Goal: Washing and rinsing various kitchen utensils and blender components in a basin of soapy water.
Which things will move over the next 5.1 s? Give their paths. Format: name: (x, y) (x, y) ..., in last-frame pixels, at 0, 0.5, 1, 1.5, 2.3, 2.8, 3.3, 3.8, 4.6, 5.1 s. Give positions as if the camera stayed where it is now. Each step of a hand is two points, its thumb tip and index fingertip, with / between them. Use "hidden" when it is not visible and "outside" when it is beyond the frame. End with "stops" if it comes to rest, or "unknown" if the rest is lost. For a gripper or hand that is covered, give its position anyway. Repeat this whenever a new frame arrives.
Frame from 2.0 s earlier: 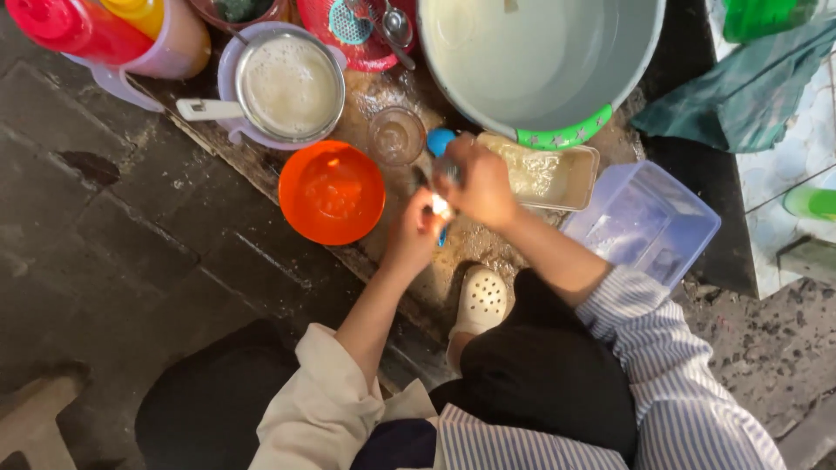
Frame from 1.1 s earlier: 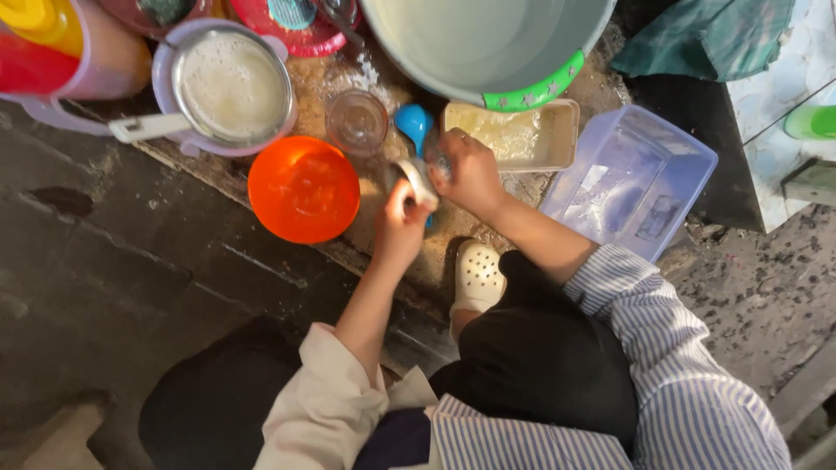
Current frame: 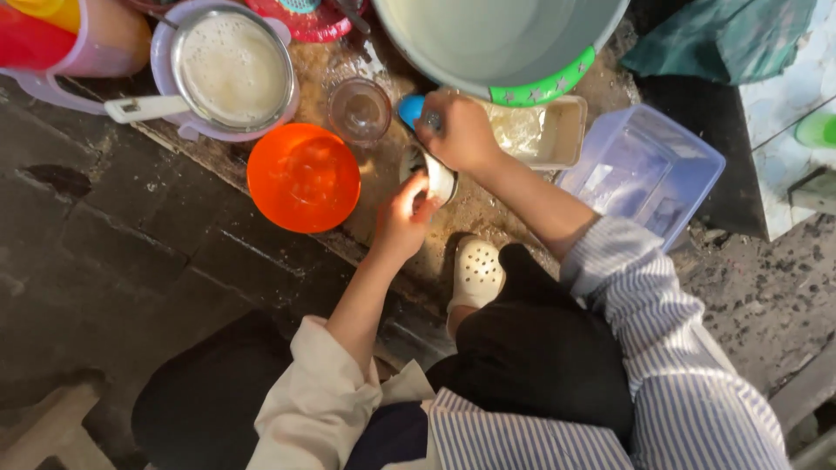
white blender blade base: (430, 176) (410, 151) (412, 143) (413, 145) (430, 134) (422, 150) (411, 155) (426, 137) (422, 146) (413, 151)
green and steel wool scrubber: (432, 124) (436, 168) (445, 161) (450, 186) (452, 173) (479, 123) (466, 147) (462, 152) (441, 171) (471, 139)
left hand: (433, 197)/(428, 188) (403, 168)/(395, 166) (403, 156)/(393, 161) (412, 161)/(400, 172) (400, 153)/(406, 159) (401, 154)/(411, 139) (384, 146)/(399, 133) (384, 131)/(382, 129) (393, 137)/(386, 133) (371, 136)/(371, 127)
right hand: (415, 138)/(419, 126) (416, 188)/(426, 182) (434, 188)/(430, 173) (430, 181)/(436, 169) (441, 181)/(457, 166) (462, 119)/(486, 113) (455, 131)/(476, 120) (447, 176)/(460, 149) (428, 173)/(429, 155) (458, 127)/(476, 102)

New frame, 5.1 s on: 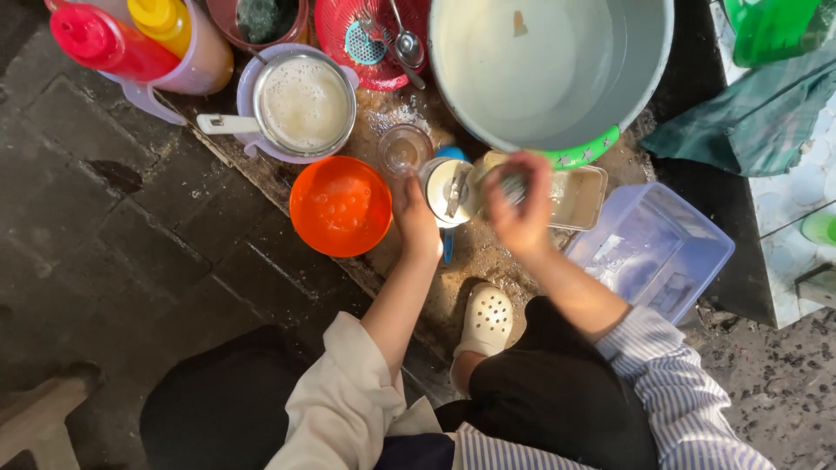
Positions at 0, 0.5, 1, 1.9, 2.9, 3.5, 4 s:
white blender blade base: (448, 191) (452, 189) (456, 204) (443, 175) (469, 213) (464, 211) (470, 201)
green and steel wool scrubber: (504, 187) (496, 190) (502, 180) (487, 182) (501, 166) (486, 187) (498, 186)
left hand: (413, 172)/(413, 164) (416, 168)/(408, 162) (435, 171)/(432, 173) (404, 156)/(399, 152) (453, 173)/(456, 178) (450, 175)/(456, 188) (451, 173)/(456, 179)
right hand: (494, 175)/(513, 155) (477, 193)/(488, 179) (481, 179)/(495, 158) (469, 206)/(475, 193) (491, 156)/(489, 137) (470, 183)/(480, 179) (478, 179)/(487, 172)

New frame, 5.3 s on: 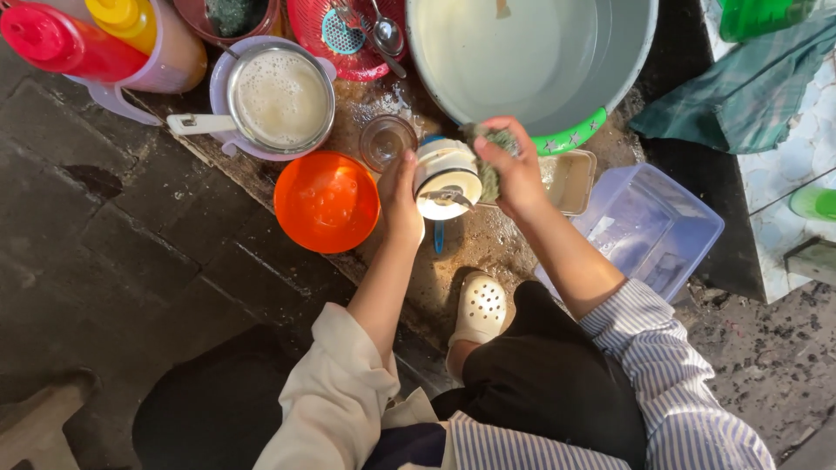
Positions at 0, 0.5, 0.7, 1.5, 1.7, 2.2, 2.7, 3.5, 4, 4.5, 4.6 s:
white blender blade base: (445, 179) (446, 188) (445, 192) (451, 195) (450, 189) (446, 202) (440, 215) (440, 209) (447, 195) (444, 188) (431, 193)
green and steel wool scrubber: (492, 154) (489, 172) (482, 168) (478, 167) (487, 161) (479, 156) (458, 170) (465, 180) (496, 168) (469, 143) (440, 159)
left hand: (416, 155)/(431, 165) (426, 161)/(434, 175) (428, 162)/(433, 184) (439, 169)/(440, 190) (427, 164)/(425, 189) (426, 173)/(422, 200) (423, 182)/(422, 202) (434, 171)/(440, 197) (427, 161)/(423, 191) (419, 147)/(431, 174) (420, 143)/(432, 175)
right hand: (477, 145)/(484, 130) (464, 166)/(472, 163) (464, 169)/(479, 145) (463, 157)/(483, 145) (483, 137)/(489, 131) (454, 160)/(464, 141) (437, 176)/(449, 152) (440, 165)/(462, 170) (473, 163)/(485, 165) (451, 141)/(465, 140) (426, 170)/(440, 154)

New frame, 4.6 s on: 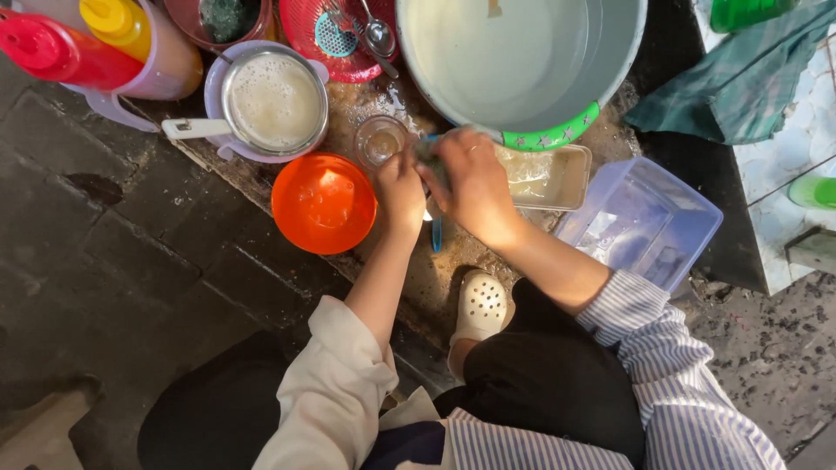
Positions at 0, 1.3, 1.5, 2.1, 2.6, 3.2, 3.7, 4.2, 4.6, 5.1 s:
white blender blade base: (427, 191) (417, 170) (408, 161) (415, 153) (427, 150) (430, 153) (430, 158) (428, 167) (414, 162) (440, 190)
green and steel wool scrubber: (434, 157) (464, 162) (458, 179) (490, 168) (457, 164) (444, 174) (455, 177) (488, 169) (507, 117) (481, 141)
left hand: (414, 142)/(427, 173) (379, 130)/(388, 140) (358, 129)/(369, 136) (365, 132)/(383, 134) (383, 124)/(391, 129) (384, 136)/(396, 139) (398, 131)/(409, 134) (391, 122)/(398, 136) (368, 123)/(379, 134) (416, 138)/(424, 157)
right hand: (421, 168)/(434, 152) (452, 159)/(454, 161) (445, 167)/(451, 163) (472, 155)/(473, 158) (443, 194)/(448, 174) (433, 190)/(438, 185) (445, 167)/(452, 166) (476, 139)/(489, 145) (519, 124)/(520, 90) (460, 160)/(474, 125)

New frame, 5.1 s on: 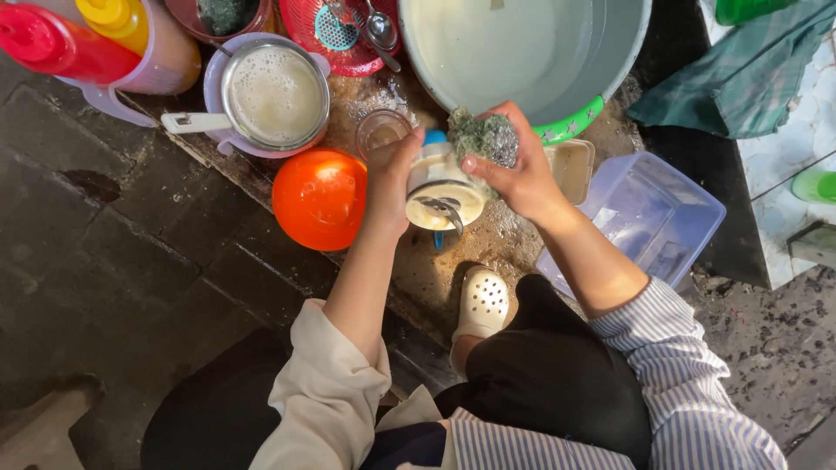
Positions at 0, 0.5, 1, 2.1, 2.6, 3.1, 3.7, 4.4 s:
white blender blade base: (444, 188) (451, 191) (450, 200) (409, 175) (401, 131) (369, 42) (372, 42) (381, 19)
green and steel wool scrubber: (485, 138) (488, 131) (476, 133) (510, 147) (520, 158) stops
left hand: (419, 135)/(427, 154) (430, 135)/(434, 150) (425, 145)/(429, 168) (381, 141)/(398, 146) (377, 128)/(381, 116) (364, 51)/(357, 39) (346, 19)/(352, 24) (362, 6)/(366, 9)
right hand: (464, 158)/(478, 121) (464, 154)/(477, 108) (456, 153)/(468, 107) (486, 172)/(507, 125) (527, 103)/(526, 90) (491, 20)/(470, 40) (495, 13)/(477, 33) (496, 12)/(487, 16)

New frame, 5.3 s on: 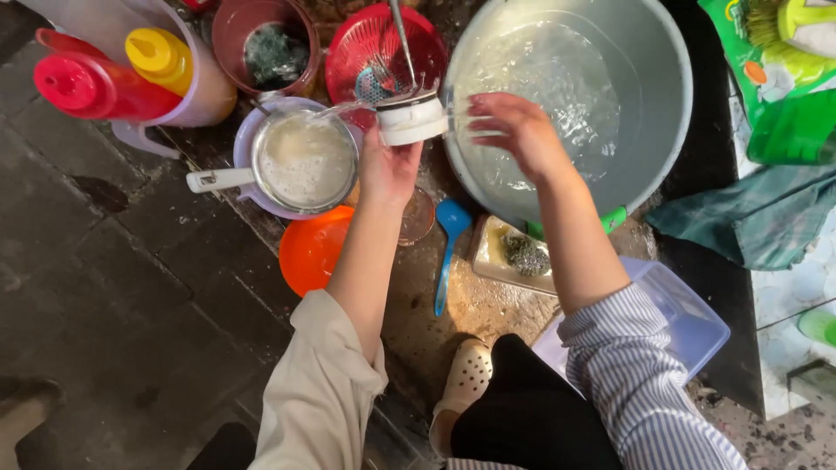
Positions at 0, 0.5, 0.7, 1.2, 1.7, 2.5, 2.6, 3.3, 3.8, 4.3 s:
white blender blade base: (411, 117) (405, 134) (408, 138) (384, 179) (374, 191) (408, 195) (415, 201) (425, 199) (438, 192) (447, 213)
green and steel wool scrubber: (525, 253) (525, 253) (525, 253) (525, 253) (525, 253) (525, 253) (525, 253) (490, 227) (484, 173) (477, 171)
left hand: (372, 112)/(392, 110) (382, 138)/(393, 137) (394, 143)/(403, 146) (383, 174)/(394, 187) (365, 186)/(377, 201) (401, 191)/(410, 206) (405, 193)/(414, 208) (404, 199)/(414, 197) (408, 175)/(431, 163) (420, 190)/(431, 195)
right hand: (490, 101)/(476, 99) (497, 123)/(478, 114) (514, 147)/(520, 105) (679, 229)/(676, 219) (505, 182)/(502, 179) (613, 241)/(612, 233) (534, 263)/(541, 238) (475, 241)/(497, 218) (483, 171)/(491, 176) (486, 154)/(490, 167)

